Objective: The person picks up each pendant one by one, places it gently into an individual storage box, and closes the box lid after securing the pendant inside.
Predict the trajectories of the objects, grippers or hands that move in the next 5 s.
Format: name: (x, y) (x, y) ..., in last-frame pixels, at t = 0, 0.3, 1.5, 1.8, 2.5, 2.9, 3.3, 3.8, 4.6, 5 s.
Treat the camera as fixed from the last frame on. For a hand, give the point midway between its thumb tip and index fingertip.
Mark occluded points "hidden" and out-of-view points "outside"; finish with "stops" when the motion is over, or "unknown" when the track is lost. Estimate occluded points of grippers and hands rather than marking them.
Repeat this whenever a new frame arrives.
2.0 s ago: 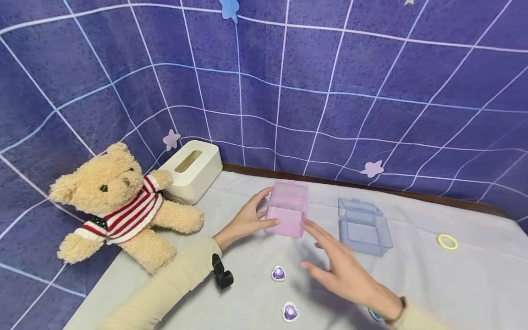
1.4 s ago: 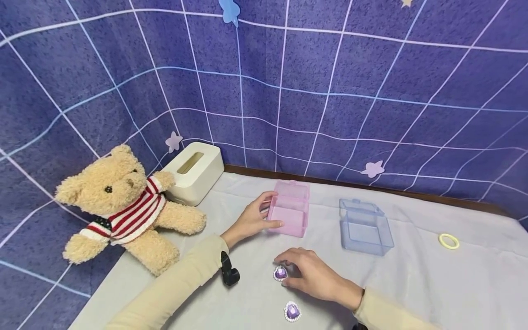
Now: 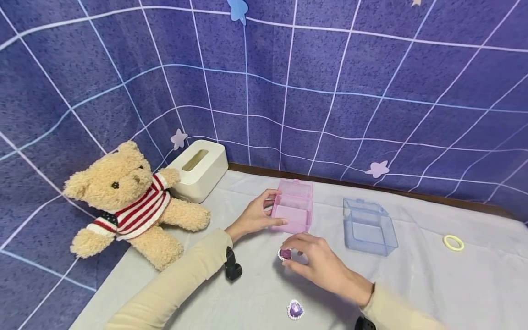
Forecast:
purple heart pendant: (285, 254) (288, 238) (283, 209) (282, 211) stops
right hand: (277, 256) (279, 241) (277, 211) (275, 214) (275, 215) (277, 212) (288, 215) (292, 281) (288, 318) (286, 317)

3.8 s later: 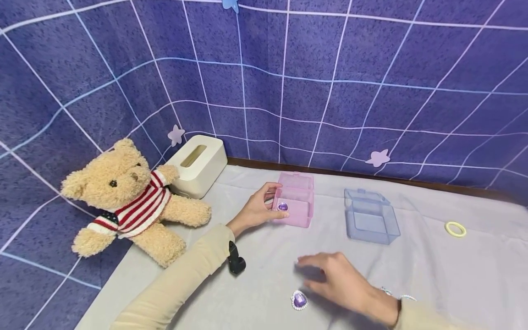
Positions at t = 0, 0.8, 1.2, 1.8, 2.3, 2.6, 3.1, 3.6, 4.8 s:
purple heart pendant: (299, 300) (300, 304) (299, 303) (307, 267) (314, 216) (307, 198) (299, 195) (295, 205) (296, 209)
right hand: (294, 273) (291, 309) (289, 308) (297, 271) (305, 219) (298, 201) (291, 198) (289, 209) (293, 203)

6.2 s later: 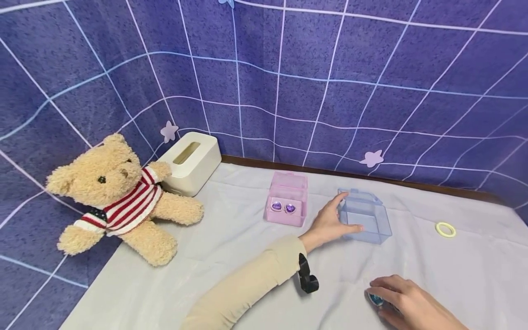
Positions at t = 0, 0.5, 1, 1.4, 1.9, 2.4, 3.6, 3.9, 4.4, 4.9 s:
blue heart pendant: (376, 299) (376, 299) (373, 285) (378, 258) (374, 225) (361, 214) (352, 219) stops
right hand: (363, 301) (365, 301) (364, 288) (370, 260) (367, 227) (354, 217) (345, 224) (346, 224) (357, 222) (378, 256)

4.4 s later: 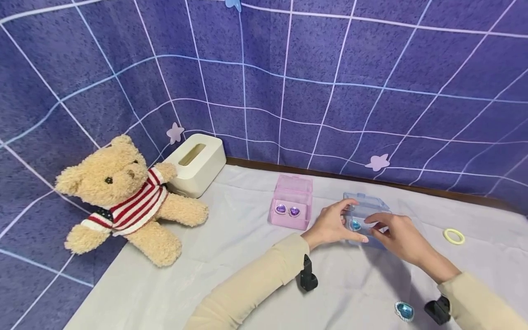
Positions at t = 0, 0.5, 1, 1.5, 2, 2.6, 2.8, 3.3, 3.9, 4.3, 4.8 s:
blue heart pendant: (404, 311) (404, 311) (404, 311) (403, 310) (397, 296) (407, 289) (407, 278) (397, 244) (379, 219) (371, 222) (370, 226)
right hand: (362, 226) (384, 262) (392, 312) (392, 313) (386, 301) (398, 294) (398, 282) (389, 246) (371, 223) (362, 226) (363, 232)

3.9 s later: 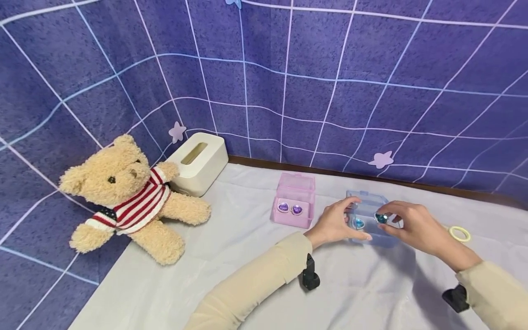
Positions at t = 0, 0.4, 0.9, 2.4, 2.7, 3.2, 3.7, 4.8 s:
blue heart pendant: (382, 217) (374, 221) stops
right hand: (374, 222) (366, 224) (366, 230) (382, 184) (382, 179) (388, 175) (395, 188) (387, 223)

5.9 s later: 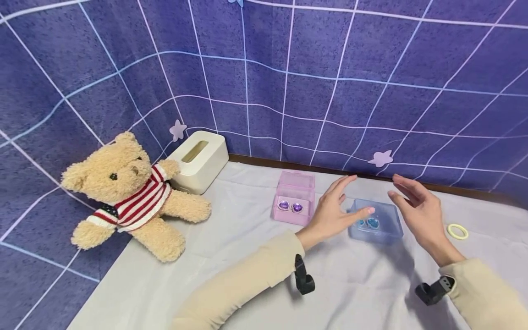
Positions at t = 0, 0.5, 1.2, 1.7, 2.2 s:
left hand: (358, 191) (291, 178) (278, 198) (278, 199) unknown
right hand: (385, 185) (334, 167) (309, 183) (313, 171) unknown

